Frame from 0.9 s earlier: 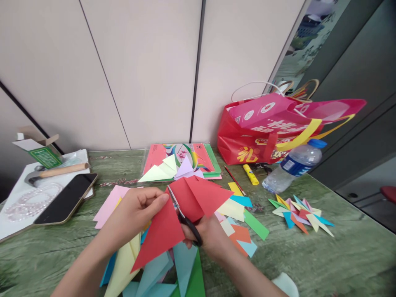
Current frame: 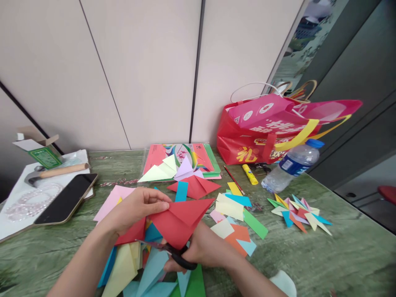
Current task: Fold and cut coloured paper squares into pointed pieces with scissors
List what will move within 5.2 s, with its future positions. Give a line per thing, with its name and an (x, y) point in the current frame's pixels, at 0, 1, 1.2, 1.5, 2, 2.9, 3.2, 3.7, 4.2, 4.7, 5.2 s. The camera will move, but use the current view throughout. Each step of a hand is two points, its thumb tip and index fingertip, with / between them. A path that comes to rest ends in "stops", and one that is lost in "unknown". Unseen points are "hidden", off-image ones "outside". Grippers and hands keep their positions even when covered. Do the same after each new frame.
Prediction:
black-handled scissors: (175, 254) (203, 200) (204, 198) (183, 223) stops
folded red paper: (179, 219) (176, 194) (171, 186) (142, 165) (162, 175) (160, 176) stops
left hand: (171, 204)/(173, 206) (180, 200)/(181, 208) (172, 191)/(168, 203) (150, 173)/(148, 182) (171, 187)/(170, 195) (168, 188)/(167, 193) (168, 188)/(166, 194) (170, 189)/(167, 195) (172, 189)/(172, 204) stops
right hand: (167, 273)/(168, 241) (188, 198)/(196, 191) (188, 197)/(194, 189) (166, 239)/(170, 219) (170, 234)/(171, 217) (169, 237)/(170, 219) (169, 236)/(170, 219) (170, 234)/(171, 220) stops

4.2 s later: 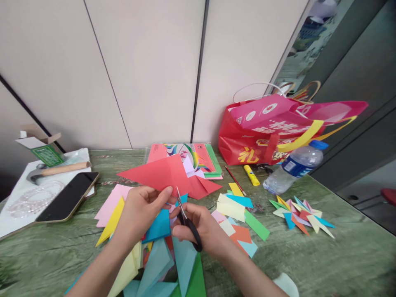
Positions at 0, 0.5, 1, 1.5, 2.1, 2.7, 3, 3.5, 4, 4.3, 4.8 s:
left hand: (173, 189)/(173, 203) (177, 189)/(175, 202) (174, 188)/(174, 201) (173, 187)/(173, 199) (174, 188)/(173, 200) (173, 187)/(171, 201) (174, 189)/(172, 205) (179, 192)/(177, 209) (179, 195)/(176, 210) (180, 193)/(177, 210) (170, 185)/(170, 202)
right hand: (171, 232)/(173, 221) (170, 230)/(174, 222) (171, 231)/(173, 222) (171, 239)/(173, 222) (169, 230)/(173, 222) (171, 226)/(174, 224) (169, 229)/(173, 224) (171, 230)/(175, 217) (171, 224)/(176, 220) stops

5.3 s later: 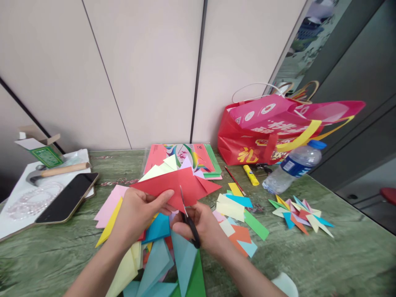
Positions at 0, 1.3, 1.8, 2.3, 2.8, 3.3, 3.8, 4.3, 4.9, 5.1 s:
black-handled scissors: (188, 218) (189, 218) (189, 217) (190, 217) (184, 222) (183, 226) (185, 221) (191, 220) stops
folded red paper: (170, 186) (171, 188) (170, 188) (170, 188) (150, 179) (156, 190) (161, 191) (167, 200) stops
left hand: (176, 192)/(175, 206) (177, 194)/(175, 211) (178, 193)/(176, 212) (176, 192)/(175, 205) (152, 179)/(132, 203) (164, 184)/(160, 192) (167, 185)/(165, 190) (177, 193)/(176, 191) (179, 195)/(177, 194) (179, 196)/(177, 194)
right hand: (171, 230)/(176, 220) (171, 226)/(180, 223) (170, 226)/(174, 222) (173, 223)/(177, 221) (170, 235)/(179, 219) (172, 249)/(166, 200) (172, 238)/(170, 195) (171, 239)/(171, 211) (169, 238)/(175, 220) (168, 236)/(176, 219)

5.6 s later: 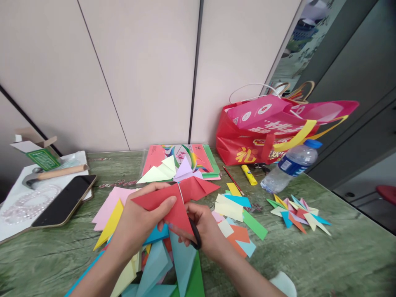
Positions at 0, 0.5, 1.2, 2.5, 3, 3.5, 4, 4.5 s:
black-handled scissors: (190, 220) (210, 191) (210, 190) (183, 231) (186, 224) stops
folded red paper: (166, 202) (158, 219) (149, 236) (152, 231) stops
folded red paper: (202, 187) (202, 187) (197, 189) (154, 169) (165, 178) stops
right hand: (168, 232)/(176, 222) (202, 189)/(205, 185) (214, 192)/(209, 183) (167, 253)/(170, 231) (171, 238)/(172, 223) (171, 237)/(171, 223) (171, 237)/(172, 222) (170, 232)/(172, 225)

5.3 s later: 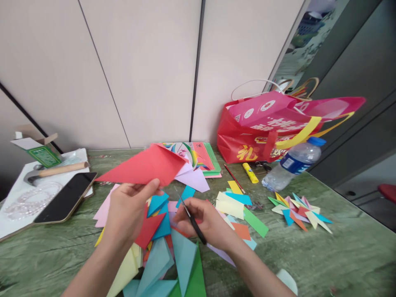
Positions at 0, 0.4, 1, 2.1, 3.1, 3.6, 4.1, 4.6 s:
black-handled scissors: (192, 220) (183, 220) (191, 216) (190, 221) stops
folded red paper: (147, 167) (123, 169) (141, 164) (170, 175) (160, 181) (162, 176) (175, 178) (173, 179)
blue paper strip: (187, 195) (187, 195) (214, 201) stops
left hand: (160, 180)/(157, 181) (145, 170)/(141, 174) (145, 167)/(145, 177) (170, 185)/(169, 186) (179, 196)/(173, 196) (174, 188)/(172, 190) (182, 193)/(179, 190) (183, 193)/(180, 189)
right hand: (175, 226)/(178, 217) (174, 231)/(171, 212) (182, 224)/(181, 208) (178, 239)/(175, 217) (177, 238)/(174, 220) (179, 239)/(172, 219) (179, 235)/(173, 218) (177, 235)/(173, 219)

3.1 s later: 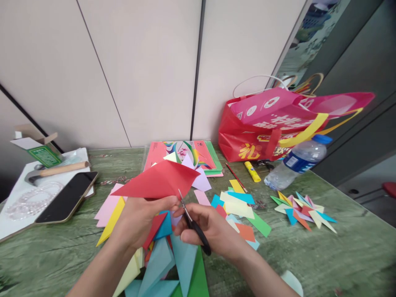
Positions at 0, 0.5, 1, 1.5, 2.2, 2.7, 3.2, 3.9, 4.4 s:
folded red paper: (161, 181) (163, 176) (176, 178) (174, 179) (174, 178) (175, 183) (173, 183) (172, 184) (175, 187)
left hand: (181, 196)/(174, 196) (175, 188)/(173, 191) (184, 193)/(180, 190) (185, 194)/(182, 190) (181, 188)/(179, 191) (179, 191)/(175, 195) (180, 193)/(176, 197) (172, 185)/(169, 198) (177, 190)/(171, 213)
right hand: (179, 240)/(175, 221) (181, 241)/(173, 220) (181, 237)/(174, 219) (179, 237)/(175, 220) (178, 232)/(178, 225) (177, 241)/(173, 221) (177, 235)/(177, 225) (175, 232)/(176, 226) (178, 235)/(176, 217)

